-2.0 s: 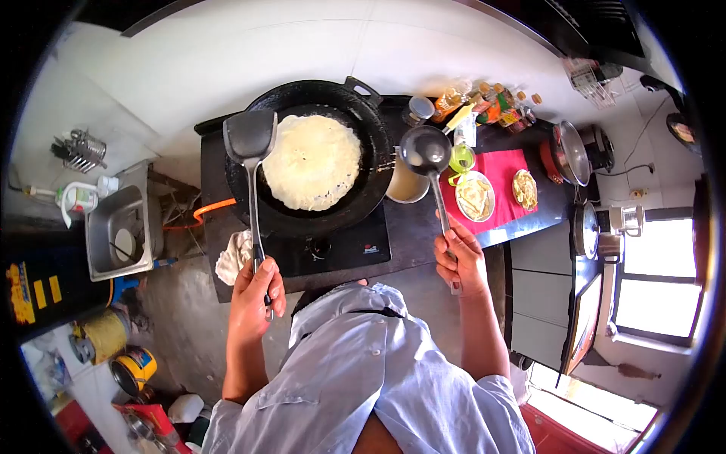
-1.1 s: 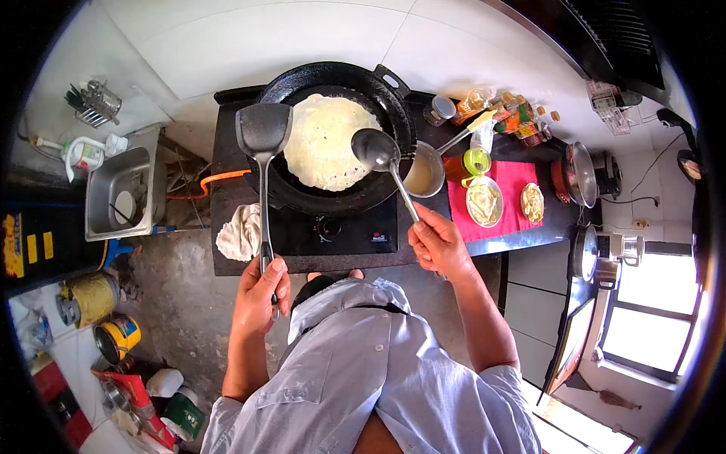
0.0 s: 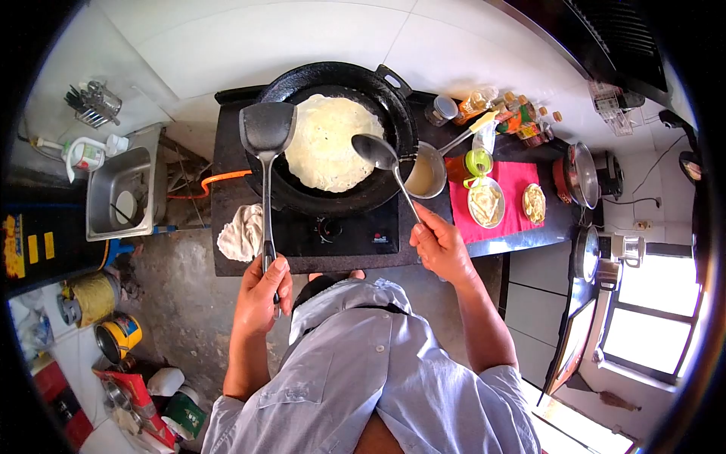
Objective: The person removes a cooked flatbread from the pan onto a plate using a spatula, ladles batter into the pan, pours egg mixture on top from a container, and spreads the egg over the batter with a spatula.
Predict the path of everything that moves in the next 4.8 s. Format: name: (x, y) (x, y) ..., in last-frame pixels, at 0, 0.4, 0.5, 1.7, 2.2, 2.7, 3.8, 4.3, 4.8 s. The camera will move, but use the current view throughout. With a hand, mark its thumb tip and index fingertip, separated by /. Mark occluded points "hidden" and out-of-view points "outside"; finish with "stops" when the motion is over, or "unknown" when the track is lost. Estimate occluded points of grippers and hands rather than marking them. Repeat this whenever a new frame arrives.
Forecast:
metal spatula with black handle: (268, 129) (268, 128) (268, 128) (290, 126) (281, 122) (262, 126) (260, 130) (267, 129) (278, 126)
dark metal ladle: (374, 151) (371, 155) (370, 159) (432, 169) (454, 169) (393, 115) (340, 108) (384, 146) (382, 159)
left hand: (280, 259)/(283, 269) (280, 258)/(283, 269) (281, 258)/(284, 269) (298, 258)/(302, 270) (290, 255)/(293, 270) (275, 256)/(280, 270) (265, 257)/(269, 272) (266, 256)/(268, 271) (271, 254)/(273, 267)
right hand: (417, 230)/(414, 203) (414, 230)/(410, 203) (414, 230)/(409, 204) (440, 218)/(436, 208) (460, 225)/(457, 213) (426, 193)/(416, 179) (372, 182)/(366, 162) (409, 219)/(404, 200) (409, 229)/(405, 211)

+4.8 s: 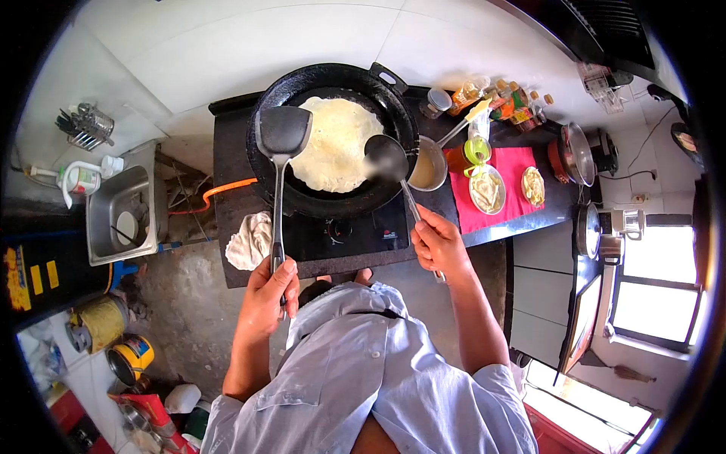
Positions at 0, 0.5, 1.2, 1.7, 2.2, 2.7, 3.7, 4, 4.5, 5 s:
metal spatula with black handle: (284, 132) (280, 132) (274, 131) (269, 131) (271, 131) (324, 122) (325, 137) (317, 139) (289, 137) (262, 147)
dark metal ladle: (386, 157) (382, 157) (365, 171) (346, 139) (378, 98) (436, 161) (421, 161) stops
clear jug with green lid: (471, 154) (471, 154) (471, 154) (471, 154) (471, 154) (471, 154) (471, 153) (476, 152) (496, 152) (438, 129)
left hand: (289, 260)/(292, 273) (288, 261)/(290, 272) (283, 259)/(286, 272) (282, 258)/(284, 272) (283, 257)/(285, 272) (329, 242)/(333, 255) (372, 262)/(381, 269) (365, 264)/(376, 272) (335, 263)/(344, 272) (305, 269)/(309, 281)
right hand: (420, 223)/(413, 206) (418, 222)/(411, 205) (411, 232)/(402, 215) (389, 204)/(380, 186) (408, 187)/(405, 159) (449, 218)/(448, 202) (483, 160)/(470, 172) (487, 160)/(475, 171) (521, 142)/(519, 165) (446, 92)/(464, 119)

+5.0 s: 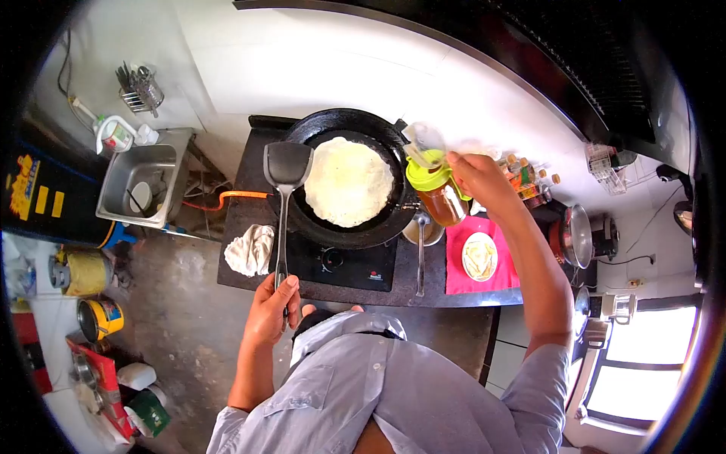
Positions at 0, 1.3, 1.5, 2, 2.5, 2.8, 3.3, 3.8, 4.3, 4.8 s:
metal spatula with black handle: (287, 165) (285, 163) (298, 164) (350, 174) (365, 187) (375, 165) (396, 143) (326, 168) (339, 193) (387, 174)
clear jug with green lid: (436, 186) (443, 174) (490, 191) (495, 215) (478, 211) stops
left hand: (292, 275)/(293, 288) (278, 273)/(280, 287) (290, 277)/(292, 289) (344, 284)/(348, 295) (367, 293)/(372, 301) (393, 280)/(388, 281) (359, 315)/(362, 294) (261, 244)/(259, 225) stops
right hand: (448, 154)/(459, 181) (499, 161)/(489, 187) (542, 204)/(524, 218) (503, 222)/(493, 232) (482, 221)/(476, 225) (446, 251)/(436, 248) (377, 252)/(380, 249) (355, 241)/(361, 226) (390, 260)/(397, 248) (462, 192)/(460, 185)

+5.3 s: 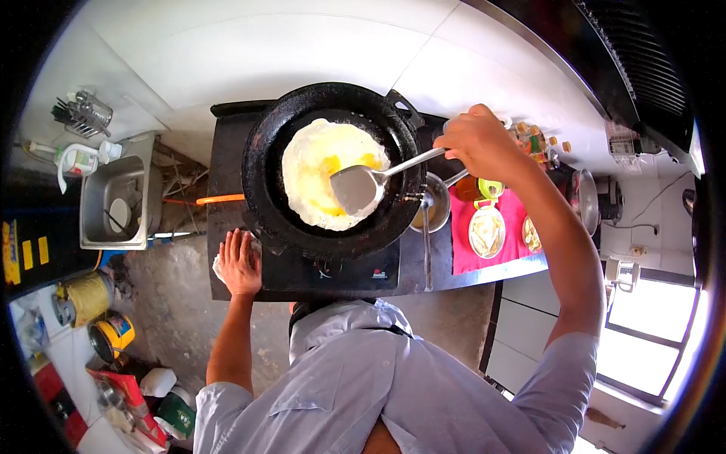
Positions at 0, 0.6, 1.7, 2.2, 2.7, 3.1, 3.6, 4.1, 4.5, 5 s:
metal spatula with black handle: (356, 188) (363, 118) (351, 159) (356, 142) (358, 211) (306, 211) (284, 228) (298, 230) (274, 178) (271, 192)
right hand: (450, 154)/(443, 148) (465, 120)/(460, 109) (285, 215)/(287, 218) (323, 218)/(327, 218) (308, 288)/(316, 291) (251, 294)/(257, 293) (222, 274)/(220, 286) (232, 267)/(227, 277) (293, 291)/(300, 257) (424, 216)/(360, 171)

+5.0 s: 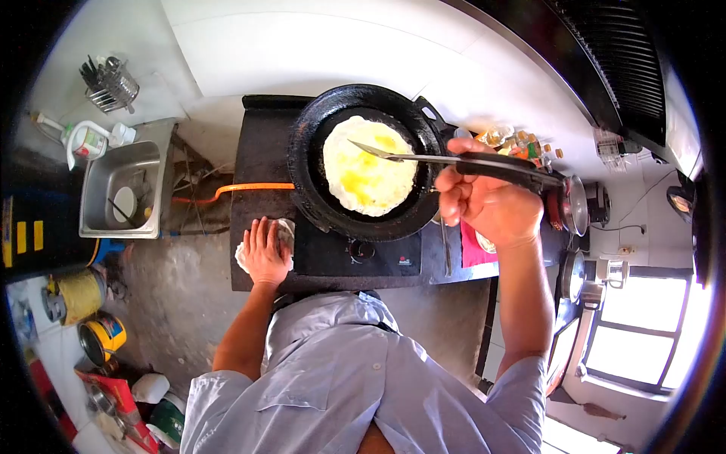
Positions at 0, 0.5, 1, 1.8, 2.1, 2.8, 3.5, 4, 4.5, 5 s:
metal spatula with black handle: (374, 151) (385, 181) (358, 185) (360, 160) (344, 168) (357, 127) (354, 147) (384, 133) (359, 137) (395, 141)
right hand: (500, 168)/(448, 141) (397, 124)/(409, 115) (314, 126)/(342, 116) (366, 63)/(380, 71) (360, 72)/(375, 85) (403, 45)/(414, 64) (428, 83)/(426, 100) (467, 94)/(462, 111) (449, 102)/(444, 117) (485, 132)/(476, 143)

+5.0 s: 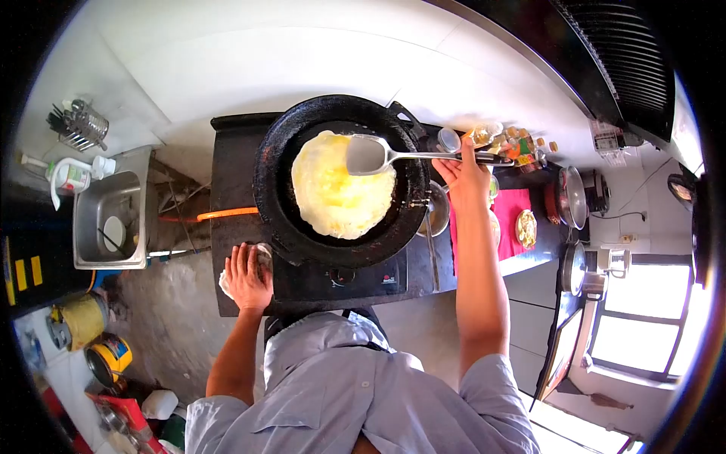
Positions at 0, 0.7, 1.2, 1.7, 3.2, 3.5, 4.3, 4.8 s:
metal spatula with black handle: (368, 155) (378, 166) (375, 168) (373, 218) (371, 224) (384, 205) (278, 212) (300, 201)
right hand: (467, 137)/(458, 150) (477, 166)/(465, 175) (479, 192)/(467, 200) (469, 254)/(458, 257) (468, 250)/(468, 250) (474, 212)/(481, 200) (307, 225)/(286, 207) (289, 140)/(295, 122)

